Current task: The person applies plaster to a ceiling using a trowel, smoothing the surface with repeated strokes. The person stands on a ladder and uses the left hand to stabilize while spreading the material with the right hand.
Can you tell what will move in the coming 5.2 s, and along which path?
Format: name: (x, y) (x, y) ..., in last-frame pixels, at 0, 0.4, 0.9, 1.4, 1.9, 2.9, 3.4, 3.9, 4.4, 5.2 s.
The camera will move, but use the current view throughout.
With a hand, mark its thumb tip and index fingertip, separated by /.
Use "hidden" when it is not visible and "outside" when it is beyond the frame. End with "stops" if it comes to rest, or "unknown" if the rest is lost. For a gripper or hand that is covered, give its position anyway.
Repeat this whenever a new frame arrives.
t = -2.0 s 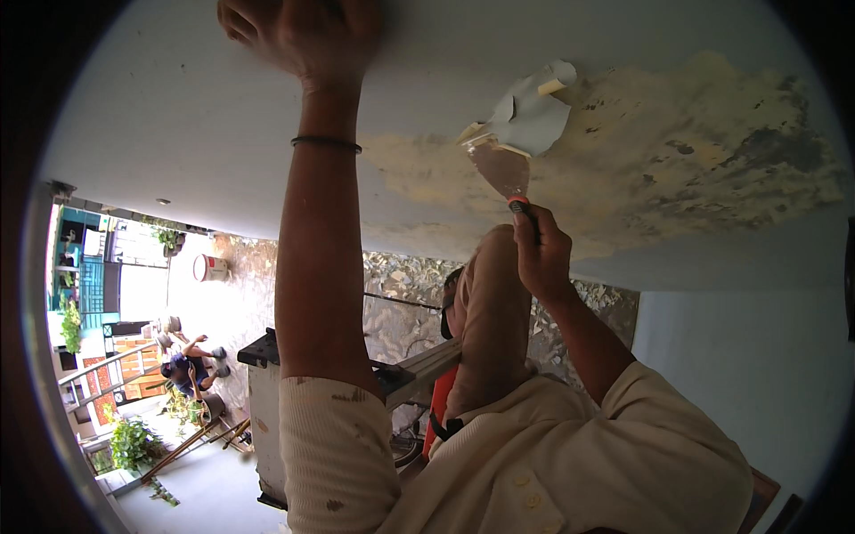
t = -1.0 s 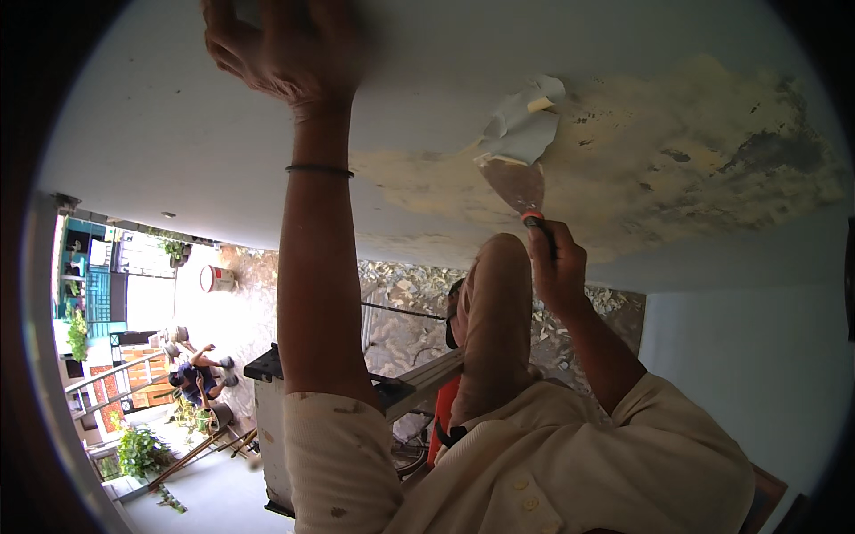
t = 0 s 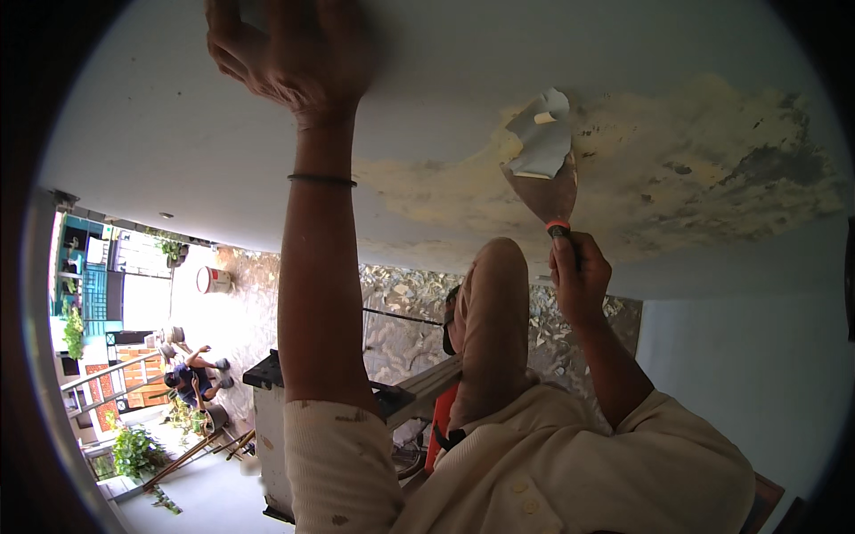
metal scraper with orange and black handle: (552, 204) (515, 205) (499, 155) (552, 169) (566, 183) (581, 157) (586, 155) (592, 164) (634, 134) (610, 177)
right hand: (555, 237)/(551, 240) (534, 234)/(534, 237) (525, 209)/(525, 212) (564, 221)/(553, 230) (570, 223)/(558, 232) (582, 211)/(561, 220) (589, 207)/(562, 217) (597, 199)/(570, 213) (625, 179)/(590, 193) (617, 217)/(591, 225)

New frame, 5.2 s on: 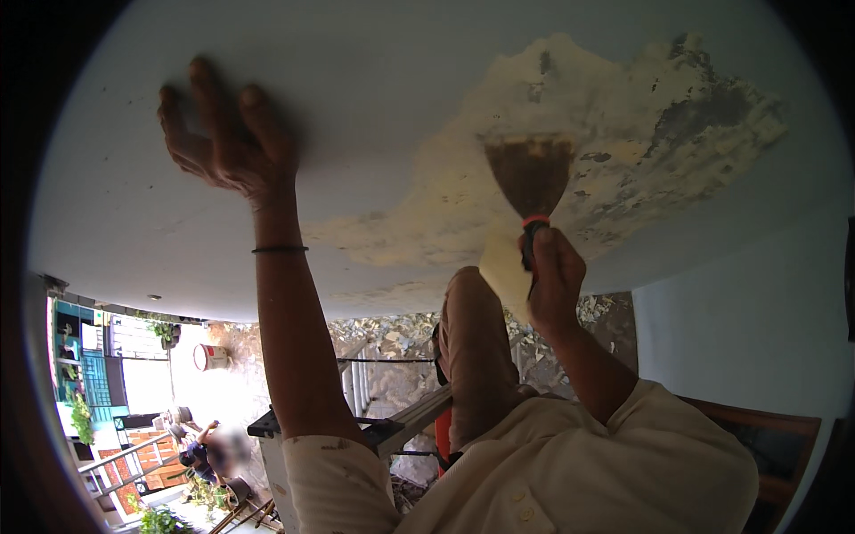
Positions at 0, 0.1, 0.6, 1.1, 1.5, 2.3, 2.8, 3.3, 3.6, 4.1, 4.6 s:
metal scraper with orange and black handle: (532, 191) (516, 205) (485, 185) (474, 172) (474, 172) (456, 167) (442, 152) (486, 151) (501, 167) (492, 152) (494, 159)
right hand: (546, 225)/(526, 239) (528, 238)/(513, 255) (506, 226)/(504, 241) (502, 218)/(506, 232) (500, 215)/(503, 234) (481, 215)/(481, 234) (469, 204)/(469, 226) (510, 202)/(498, 220) (522, 210)/(514, 228) (533, 199)/(543, 217) (527, 198)/(534, 214)

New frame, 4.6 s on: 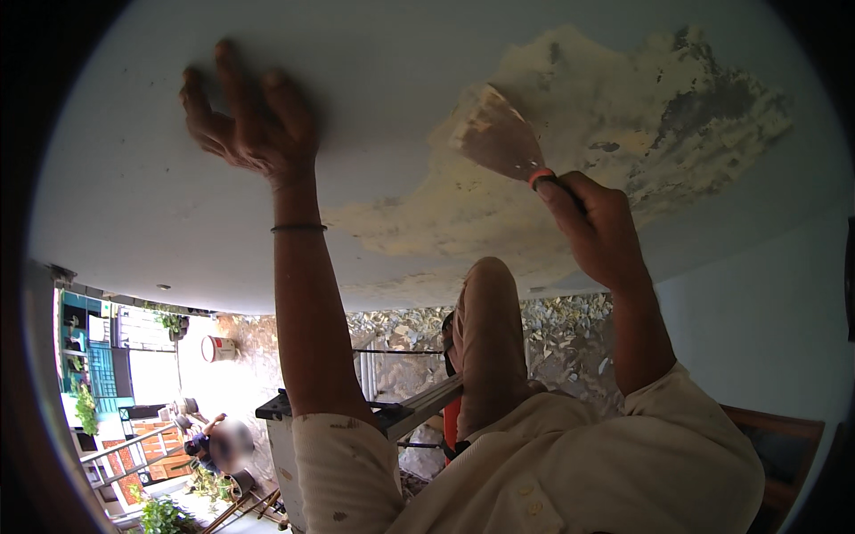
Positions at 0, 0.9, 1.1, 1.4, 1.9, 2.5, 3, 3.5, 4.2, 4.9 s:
metal scraper with orange and black handle: (510, 147) (494, 194) (477, 187) (475, 183) (491, 175) (423, 192) (435, 202) (465, 206) (477, 210) (473, 206)
left hand: (275, 69)/(234, 44) (268, 64)/(221, 42) (268, 65)/(224, 41) (266, 67)/(223, 41) (262, 67)/(220, 42) (283, 59)/(234, 39) (265, 64)/(224, 39) (266, 60)/(222, 35) (260, 67)/(218, 41) (257, 64)/(214, 38)
right hand: (542, 185)/(548, 201) (516, 235)/(511, 212) (518, 223)/(512, 200) (514, 215)/(507, 192) (524, 208)/(516, 185) (469, 216)/(462, 193) (481, 225)/(472, 206) (494, 237)/(490, 217) stops

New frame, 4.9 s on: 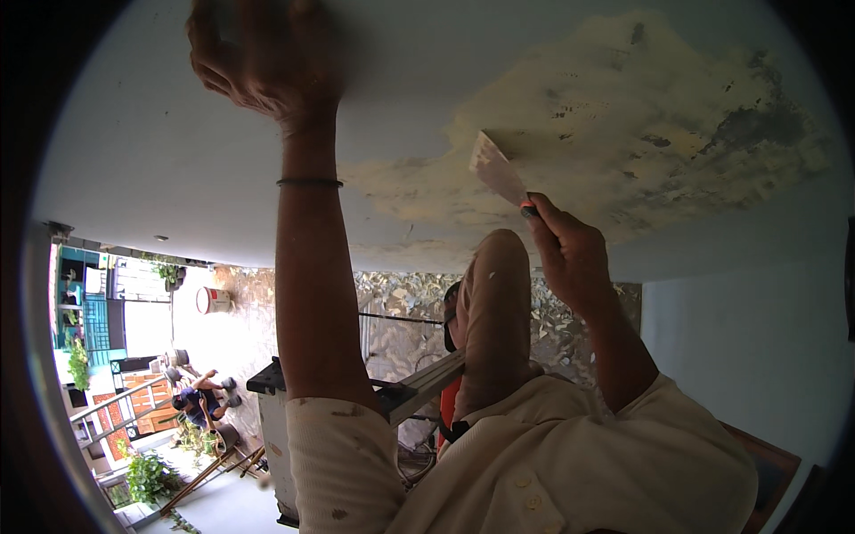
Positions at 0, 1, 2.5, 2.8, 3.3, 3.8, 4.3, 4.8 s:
metal scraper with orange and black handle: (506, 182) (498, 172) (498, 176) (485, 177) (485, 179) (462, 184) (442, 179) (422, 173)
left hand: outside outside outside stops
right hand: (531, 218)/(527, 196) (528, 211)/(519, 182) (529, 221)/(523, 193) (514, 225)/(509, 197) (516, 226)/(511, 200) (486, 229)/(483, 204) (473, 227)/(467, 203) (456, 222)/(451, 201)

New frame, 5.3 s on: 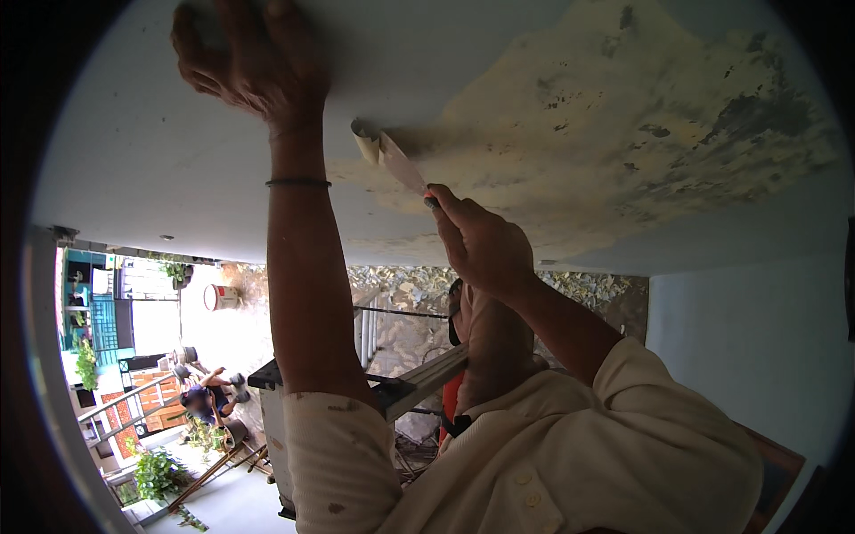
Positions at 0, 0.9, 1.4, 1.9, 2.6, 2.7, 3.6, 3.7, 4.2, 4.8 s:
metal scraper with orange and black handle: (406, 171) (461, 205) (430, 181) (430, 184) (343, 202) (352, 237) (461, 248) (464, 245) (472, 240) (425, 191)
left hand: outside outside outside outside (271, 4)/outside (272, 9)/outside (309, 127)/(284, 75) (356, 195)/(344, 151) (468, 346)/(471, 307) (437, 316)/(425, 310)
right hand: (441, 216)/(436, 196) (489, 241)/(484, 219) (459, 225)/(456, 201) (456, 225)/(455, 203) (342, 221)/(339, 202) (366, 252)/(363, 235) (476, 279)/(483, 268) (477, 278)/(484, 268) (490, 272)/(494, 264) (438, 225)/(446, 245)

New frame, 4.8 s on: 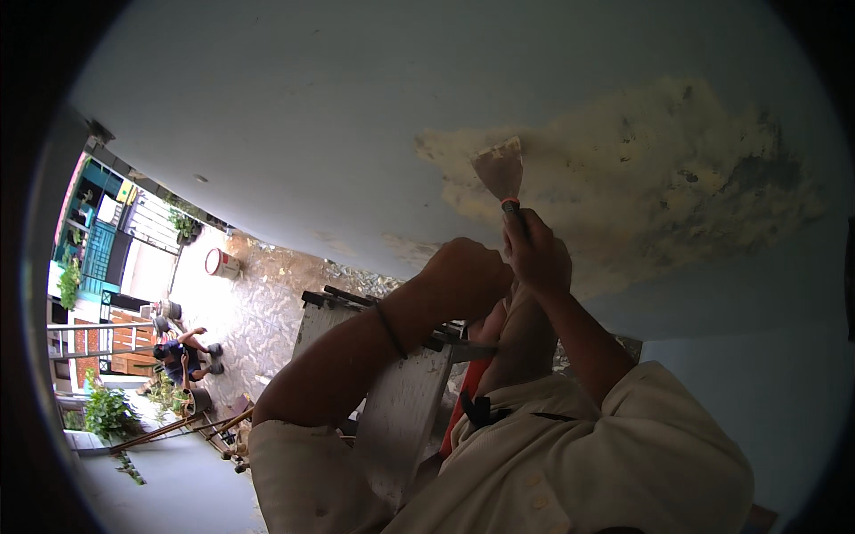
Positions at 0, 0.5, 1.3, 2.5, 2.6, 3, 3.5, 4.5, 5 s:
metal scraper with orange and black handle: (504, 182) (485, 171) (473, 163) (451, 153) (461, 158) (464, 164) (466, 170) (472, 108) (497, 214)
left hand: (490, 290)/(480, 283) (496, 267)/(498, 258) (518, 278)/(509, 274) (509, 278)/(499, 281) (509, 278)/(499, 277) (510, 281)/(501, 281) (510, 280)/(501, 278) (502, 281)/(503, 275) (507, 277)/(505, 265)
right hand: (509, 212)/(507, 233) (477, 202)/(483, 211) (469, 196)/(467, 210) (445, 178)/(435, 197) (455, 186)/(446, 206) (457, 188)/(448, 206) (461, 192)/(451, 211) (460, 138)/(453, 157) (506, 260)/(522, 253)

